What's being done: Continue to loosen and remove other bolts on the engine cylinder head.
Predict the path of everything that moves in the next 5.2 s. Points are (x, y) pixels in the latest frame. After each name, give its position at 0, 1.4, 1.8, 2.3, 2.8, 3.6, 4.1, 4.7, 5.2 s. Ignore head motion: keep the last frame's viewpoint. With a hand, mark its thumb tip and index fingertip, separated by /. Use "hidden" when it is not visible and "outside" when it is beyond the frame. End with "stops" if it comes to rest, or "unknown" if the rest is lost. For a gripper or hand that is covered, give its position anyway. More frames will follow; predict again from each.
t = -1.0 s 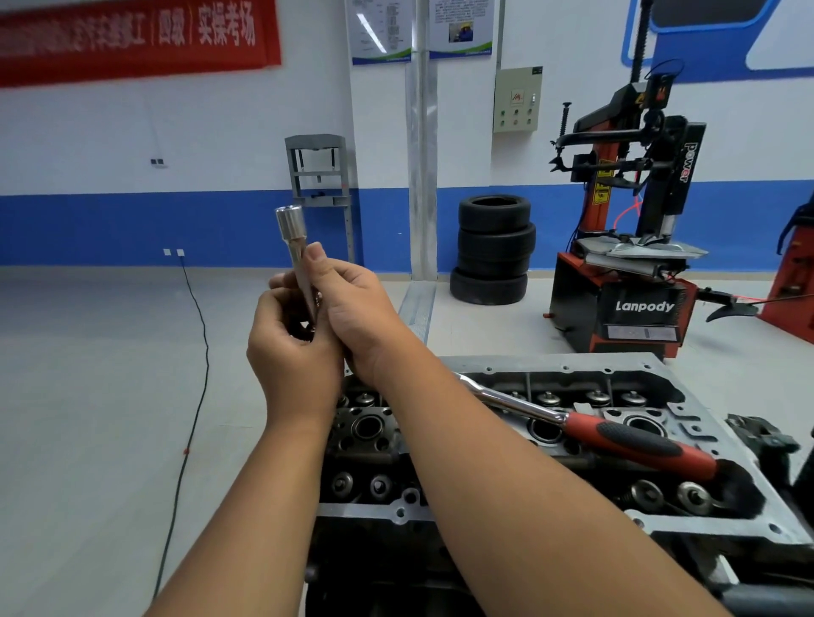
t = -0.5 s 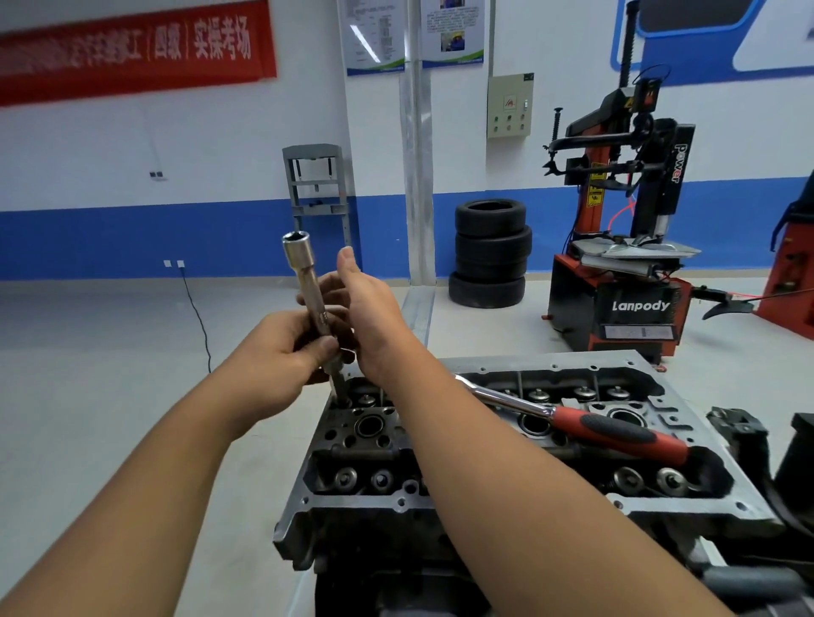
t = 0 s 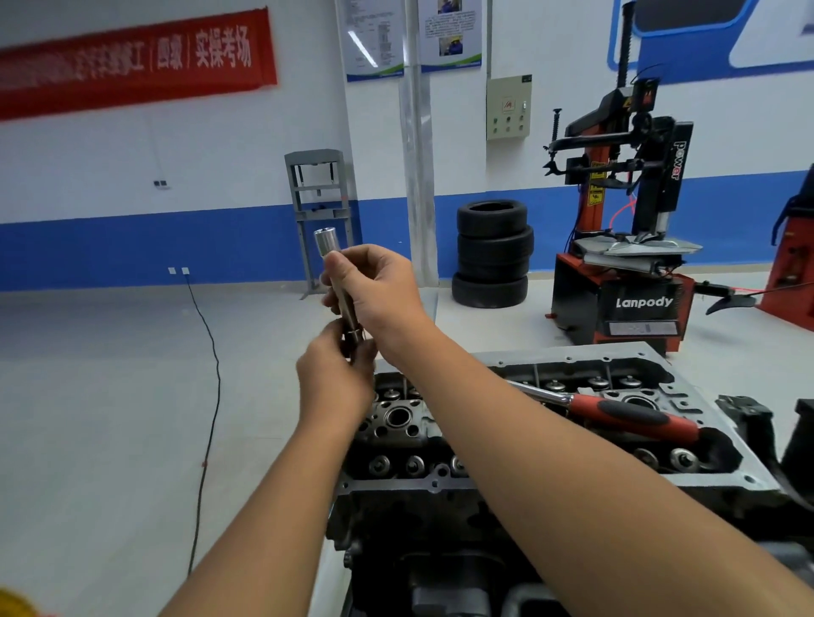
chrome socket extension with bit: (350, 318) (344, 316) (385, 227) (462, 291) (460, 296) (508, 289) outside hidden hidden
long dark cylinder head bolt: hidden hidden hidden hidden hidden (422, 330) outside hidden hidden
left hand: (365, 345)/(366, 348) (357, 386)/(366, 391) (362, 383)/(370, 382) (357, 393)/(363, 388) (371, 370)/(359, 380) (407, 259)/(412, 296) outside unknown
right hand: (329, 260)/(331, 268) (312, 290)/(326, 332) (352, 205)/(362, 250) (433, 262)/(438, 314) (436, 258)/(430, 314) (490, 233)/(471, 284) outside unknown

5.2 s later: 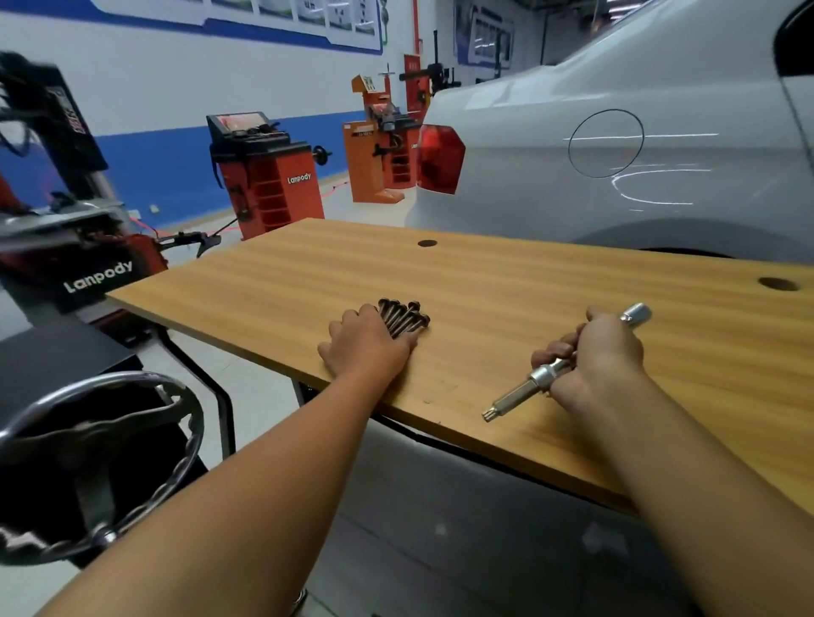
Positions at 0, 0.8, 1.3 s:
chrome socket extension with bit: (563, 364) (51, 378) hidden
left hand: (418, 329)/(372, 318) outside unknown
right hand: (581, 314)/(575, 327) (64, 284)/(17, 335) unknown

